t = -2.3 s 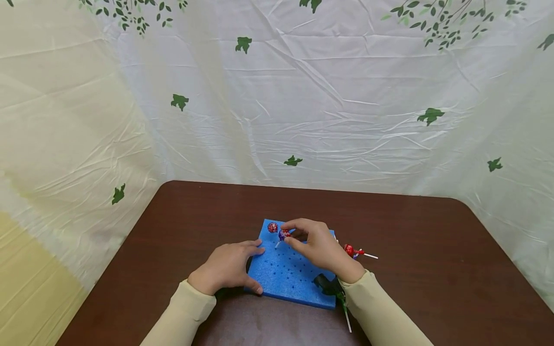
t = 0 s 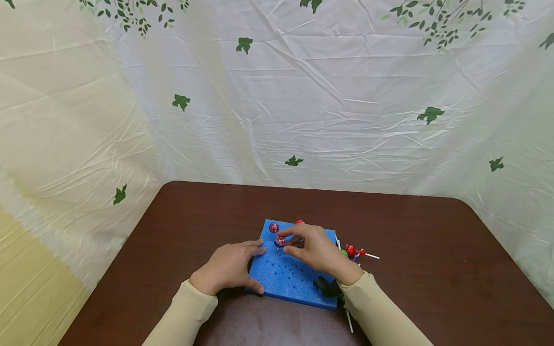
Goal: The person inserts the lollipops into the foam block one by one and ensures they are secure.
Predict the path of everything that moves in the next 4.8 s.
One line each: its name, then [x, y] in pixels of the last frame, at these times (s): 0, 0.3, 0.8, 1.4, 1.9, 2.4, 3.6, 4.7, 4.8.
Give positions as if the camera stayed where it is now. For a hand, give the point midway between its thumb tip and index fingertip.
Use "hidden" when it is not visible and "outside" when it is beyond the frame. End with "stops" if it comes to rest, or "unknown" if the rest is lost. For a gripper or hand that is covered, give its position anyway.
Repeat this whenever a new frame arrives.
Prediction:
red lollipop: [350, 250] [350, 250] [350, 250] [350, 250] [350, 250] [350, 248] [350, 230] [300, 233] [299, 234]
right hand: [290, 241] [293, 240] [316, 230] [360, 233] [357, 240] [355, 243] [356, 231] [307, 232] [306, 233]

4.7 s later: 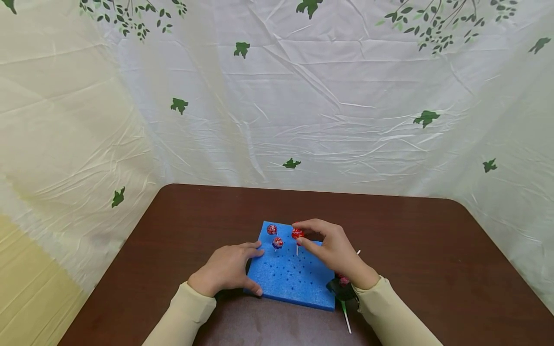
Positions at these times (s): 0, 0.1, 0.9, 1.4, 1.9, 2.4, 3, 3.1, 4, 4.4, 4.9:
right hand: [304, 234] [303, 234] [302, 237] [302, 238] [300, 239] [300, 240] [300, 239] [301, 239] [346, 233] [356, 245] [354, 253]

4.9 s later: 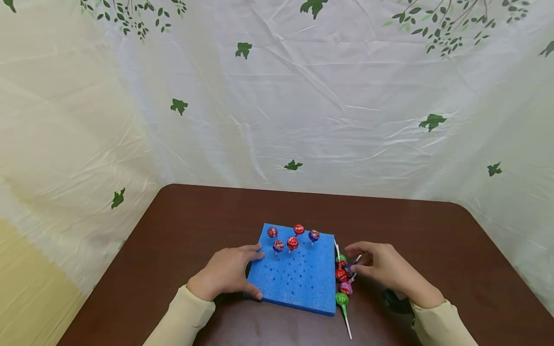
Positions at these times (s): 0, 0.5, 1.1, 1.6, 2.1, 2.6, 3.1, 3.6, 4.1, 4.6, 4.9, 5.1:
purple lollipop: [350, 270] [351, 266] [352, 261] [356, 252] [353, 242] [339, 238] [313, 237] [309, 242] [308, 244] stops
right hand: [356, 258] [354, 260] [356, 257] [360, 250] [357, 243] [344, 239] [320, 237] [316, 241] [315, 243] stops

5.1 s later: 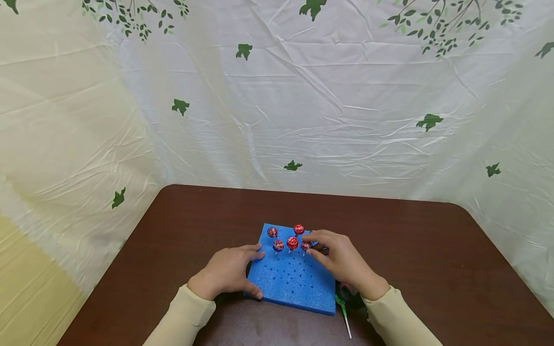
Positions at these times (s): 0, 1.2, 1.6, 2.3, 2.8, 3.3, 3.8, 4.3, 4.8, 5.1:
green lollipop: [340, 256] [340, 256] [340, 256] [340, 256] [340, 256] [343, 255] [343, 255] [346, 253] [348, 251] [350, 246]
right hand: [313, 245] [312, 247] [315, 244] [349, 243] [347, 247] [350, 249] [350, 249] [353, 253] [351, 250] [353, 244]

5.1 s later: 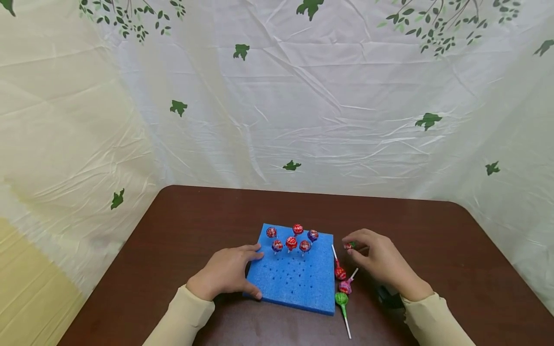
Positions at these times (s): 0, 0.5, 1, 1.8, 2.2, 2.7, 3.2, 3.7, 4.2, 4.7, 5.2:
green lollipop: [349, 247] [348, 242] [347, 239] [340, 239] [329, 238] [320, 238] [298, 249] [280, 255] [279, 260] [277, 263] [277, 264]
right hand: [353, 245] [352, 242] [352, 240] [346, 239] [335, 240] [327, 238] [305, 249] [287, 255] [285, 259] [284, 263] [284, 263]

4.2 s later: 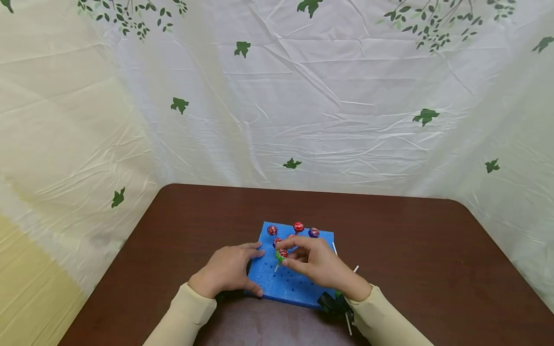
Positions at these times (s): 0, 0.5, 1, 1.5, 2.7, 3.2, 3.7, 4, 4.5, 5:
right hand: [288, 253] [287, 257] [287, 258] [287, 259] [286, 259] [287, 259] [310, 246] [340, 245] [346, 258] [347, 261]

